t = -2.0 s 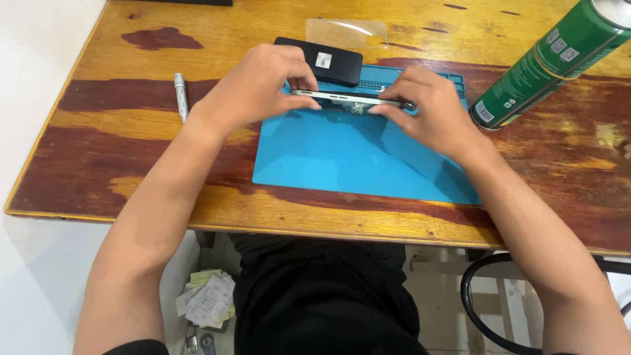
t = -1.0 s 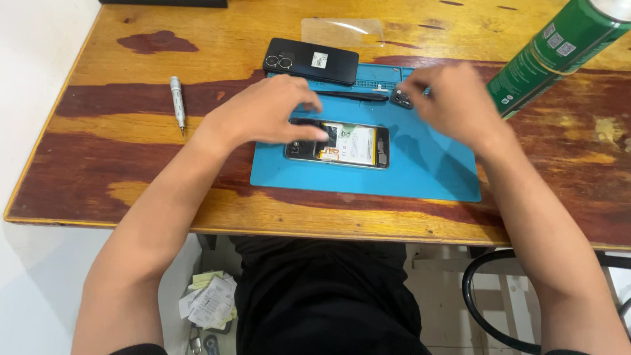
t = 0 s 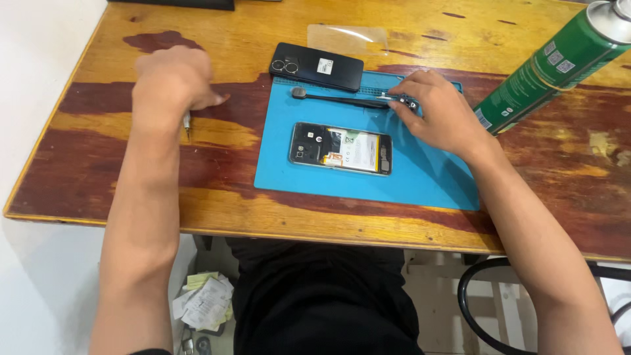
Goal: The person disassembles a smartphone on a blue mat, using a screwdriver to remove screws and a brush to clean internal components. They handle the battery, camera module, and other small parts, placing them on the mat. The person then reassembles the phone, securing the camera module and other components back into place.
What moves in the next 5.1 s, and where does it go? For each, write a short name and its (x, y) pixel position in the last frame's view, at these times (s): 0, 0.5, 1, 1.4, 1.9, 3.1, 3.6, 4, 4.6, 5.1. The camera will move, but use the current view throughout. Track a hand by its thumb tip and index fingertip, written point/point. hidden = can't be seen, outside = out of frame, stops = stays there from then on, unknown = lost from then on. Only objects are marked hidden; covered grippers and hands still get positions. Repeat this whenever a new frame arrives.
silver precision screwdriver: (186, 118) (208, 104) (367, 116) (414, 75) (405, 80) (406, 98) (410, 90) (410, 92) (432, 81) (436, 93)
left hand: (221, 96)/(196, 82) (213, 102)/(213, 83) (367, 136)/(366, 90) (317, 94)/(316, 91) (323, 96)/(319, 97) (340, 99)/(338, 98) (344, 127)/(342, 126) (350, 138)/(345, 135) (352, 128)/(351, 128) (354, 101)/(354, 112)
right hand: (394, 105)/(393, 93) (393, 105)/(393, 88) (370, 118)/(363, 103) (429, 62)/(428, 61) (420, 66)/(417, 64) (402, 85)/(411, 81) (392, 94)/(412, 52) (390, 98)/(407, 57) (410, 83)/(441, 49) (407, 97)/(453, 59)

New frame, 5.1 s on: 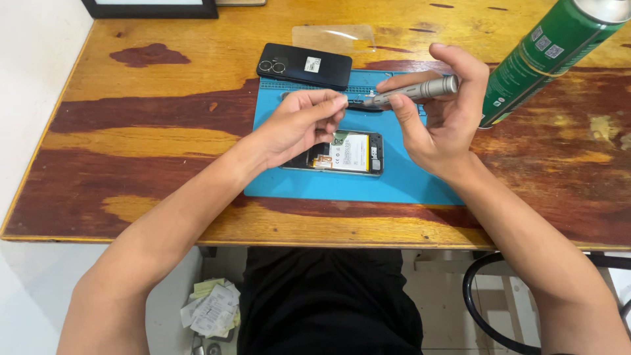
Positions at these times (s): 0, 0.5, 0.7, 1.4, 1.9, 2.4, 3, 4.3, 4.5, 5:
silver precision screwdriver: (409, 93) (409, 98) (406, 99) (403, 99) (405, 98) (402, 92) (400, 92) (377, 108) (379, 106) (380, 103)
left hand: (340, 100)/(341, 112) (338, 103)/(339, 112) (340, 104)/(340, 113) (343, 104)/(342, 115) (343, 104)/(342, 114) (347, 112)/(348, 119) (348, 114)/(351, 120) (367, 175)/(368, 153) (372, 173)/(372, 142) (374, 173)/(371, 139)
right hand: (392, 94)/(434, 52) (395, 100)/(434, 66) (391, 99)/(429, 65) (386, 100)/(423, 66) (387, 96)/(424, 65) (382, 96)/(428, 55) (386, 97)/(438, 62) (367, 117)/(380, 76) (369, 113)/(381, 73) (368, 110)/(381, 70)

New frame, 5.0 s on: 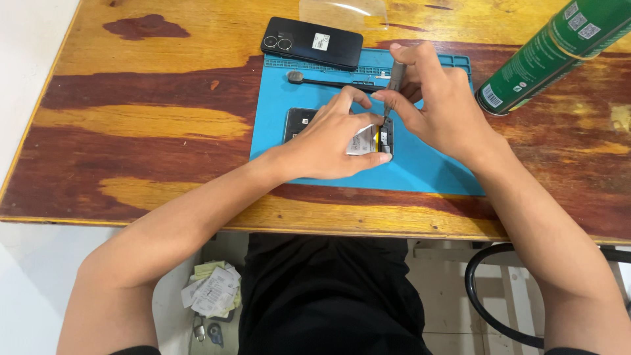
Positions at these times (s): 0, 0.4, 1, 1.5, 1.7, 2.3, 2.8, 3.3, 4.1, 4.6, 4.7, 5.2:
opened smartphone with exposed battery: (339, 134) (340, 134) (340, 135) (340, 134) (340, 134) (340, 133) (339, 133) (339, 132) (340, 134) (330, 142) (326, 147) (325, 149)
silver precision screwdriver: (394, 87) (395, 85) (397, 84) (397, 83) (399, 80) (392, 89) (394, 85) (394, 84) (398, 86) (394, 88) (389, 88) (387, 104)
left hand: (385, 162)/(382, 126) (384, 162)/(381, 125) (387, 159)/(385, 122) (390, 160)/(387, 119) (388, 161)/(386, 119) (389, 162)/(385, 120) (388, 161)/(386, 120) (387, 161)/(386, 119) (384, 169)/(381, 112) (374, 172)/(364, 119) (370, 173)/(355, 118) (372, 177)/(358, 121)
right hand: (381, 95)/(398, 50) (380, 94)/(401, 51) (381, 93)/(403, 51) (381, 92)/(400, 53) (383, 90)/(403, 50) (382, 100)/(390, 62) (382, 97)/(395, 59) (383, 96)/(395, 59) (385, 93)/(403, 53) (384, 89)/(407, 49) (379, 91)/(403, 48) (373, 107)/(379, 71)

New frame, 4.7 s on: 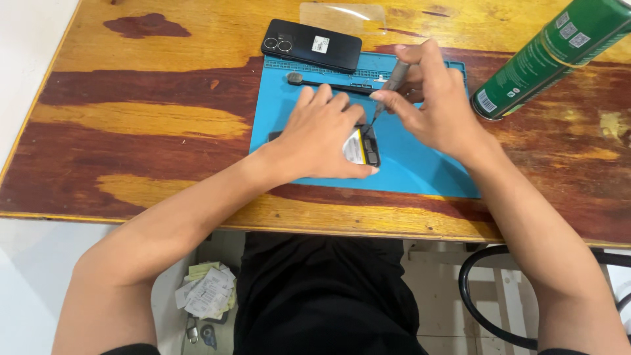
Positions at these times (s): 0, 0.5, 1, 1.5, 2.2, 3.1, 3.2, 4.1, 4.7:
opened smartphone with exposed battery: (325, 149) (325, 151) (321, 151) (305, 150) stops
silver precision screwdriver: (388, 91) (386, 106) (390, 97) (408, 80) (437, 63) (428, 70) (428, 73) (425, 66) (423, 67)
left hand: (369, 175)/(355, 121) (370, 179)/(357, 123) (366, 180)/(355, 122) (373, 136)/(376, 131) (369, 96)/(366, 103) (351, 84)/(348, 102) (353, 85)/(351, 104) (357, 91)/(363, 97) (289, 97)/(288, 87)
right hand: (378, 94)/(402, 53) (373, 110)/(379, 75) (383, 91)/(389, 57) (398, 69)/(414, 44) (426, 55)/(470, 30) (422, 64)/(470, 43) (419, 71)/(471, 49) (420, 60)/(464, 45) (419, 59)/(460, 44)

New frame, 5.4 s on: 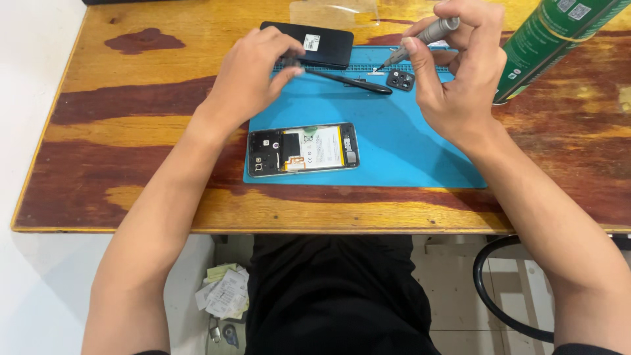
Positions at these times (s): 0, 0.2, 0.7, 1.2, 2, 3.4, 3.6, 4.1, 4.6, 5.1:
opened smartphone with exposed battery: (303, 150) (303, 150) (306, 149) (319, 93) (313, 140) stops
silver precision screwdriver: (417, 42) (419, 44) (420, 45) (420, 43) (430, 36) (411, 57) (410, 58) (412, 63) (397, 85) (396, 85)
left hand: (302, 71)/(300, 54) (300, 137)/(293, 99) (294, 178)/(295, 122) (310, 108)/(303, 88) (321, 137)/(324, 123) (346, 85)/(340, 93) (343, 82)/(345, 90) (332, 78)/(335, 91) stops
right hand: (412, 37)/(445, 18) (410, 38)/(445, 20) (411, 38)/(447, 19) (414, 36)/(449, 19) (429, 26)/(460, 9) (406, 51)/(443, 32) (406, 54)/(443, 32) (409, 58)/(454, 37) (388, 88)/(441, 72) (390, 89)/(442, 75)

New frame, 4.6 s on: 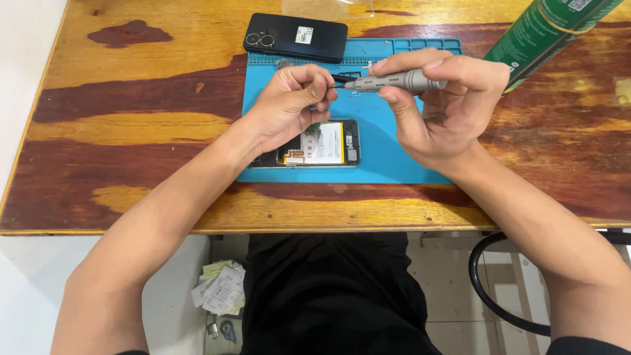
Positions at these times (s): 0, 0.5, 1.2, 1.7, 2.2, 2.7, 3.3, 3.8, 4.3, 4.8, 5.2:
silver precision screwdriver: (390, 83) (390, 83) (390, 83) (394, 80) (393, 77) (382, 63) (364, 78) (362, 83) (361, 93) stops
left hand: (322, 78)/(329, 86) (325, 80)/(333, 88) (330, 85)/(336, 93) (328, 87)/(334, 94) (333, 90)/(337, 98) (348, 104)/(344, 98) (357, 118)/(354, 135) (359, 122)/(354, 135) (355, 118)/(352, 130) (347, 110)/(343, 124) (311, 55)/(314, 51)
right hand: (382, 86)/(436, 70) (384, 87)/(437, 73) (384, 84)/(433, 74) (386, 83)/(437, 67) (381, 76)/(439, 52) (367, 79)/(413, 32) (358, 97)/(367, 46) (357, 103)/(366, 58) (359, 109)/(364, 72) (360, 110)/(377, 87) (354, 111)/(371, 80)

